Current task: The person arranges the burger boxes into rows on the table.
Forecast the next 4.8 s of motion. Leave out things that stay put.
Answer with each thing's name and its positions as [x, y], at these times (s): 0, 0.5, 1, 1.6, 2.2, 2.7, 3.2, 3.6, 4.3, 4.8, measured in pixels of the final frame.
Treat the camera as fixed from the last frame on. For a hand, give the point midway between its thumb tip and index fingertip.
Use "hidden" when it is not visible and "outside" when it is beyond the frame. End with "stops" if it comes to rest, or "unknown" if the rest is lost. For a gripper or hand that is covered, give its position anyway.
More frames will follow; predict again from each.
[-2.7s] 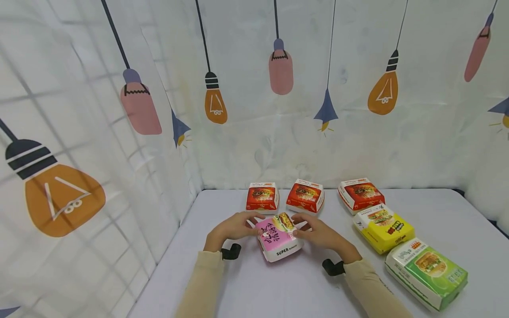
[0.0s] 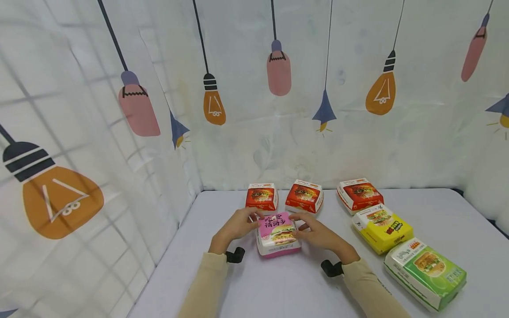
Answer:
left hand: [255, 224] [259, 228] [259, 230] [257, 231] [257, 231] [245, 214] [236, 205] [238, 196] [243, 197] [252, 196]
right hand: [283, 227] [282, 228] [280, 229] [278, 230] [279, 230] [289, 220] [290, 216] [274, 203] [267, 202] [277, 200]

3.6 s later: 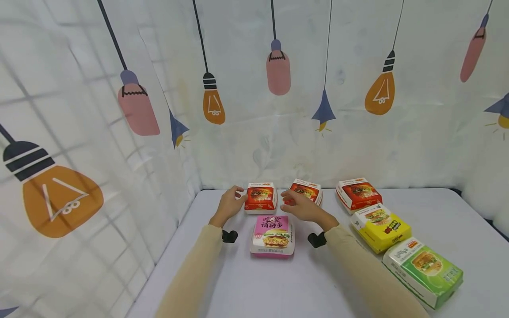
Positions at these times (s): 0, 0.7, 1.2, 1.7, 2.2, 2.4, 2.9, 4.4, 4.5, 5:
red and white burger box: [261, 198] [263, 197] [271, 198] stops
left hand: [237, 195] [243, 196] [251, 195] stops

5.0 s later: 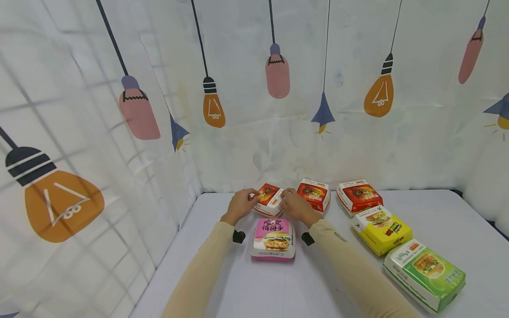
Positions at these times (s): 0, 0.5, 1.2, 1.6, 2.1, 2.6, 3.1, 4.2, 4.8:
left hand: [252, 198] [255, 198] [254, 199] [254, 199] [255, 200] [255, 200] [253, 192] [308, 196] [312, 202]
right hand: [273, 202] [272, 202] [278, 203] [280, 206] [283, 207] [283, 208] [288, 207] [323, 204] [322, 204]

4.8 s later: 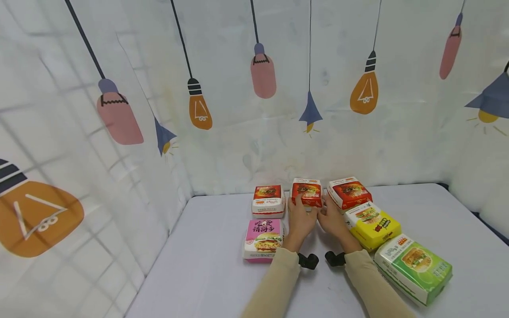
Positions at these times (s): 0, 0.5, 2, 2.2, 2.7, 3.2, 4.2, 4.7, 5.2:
yellow burger box: [372, 225] [372, 225] [380, 223] stops
right hand: [313, 203] [318, 204] [323, 202] [323, 200] [323, 197] [322, 198] [326, 201] stops

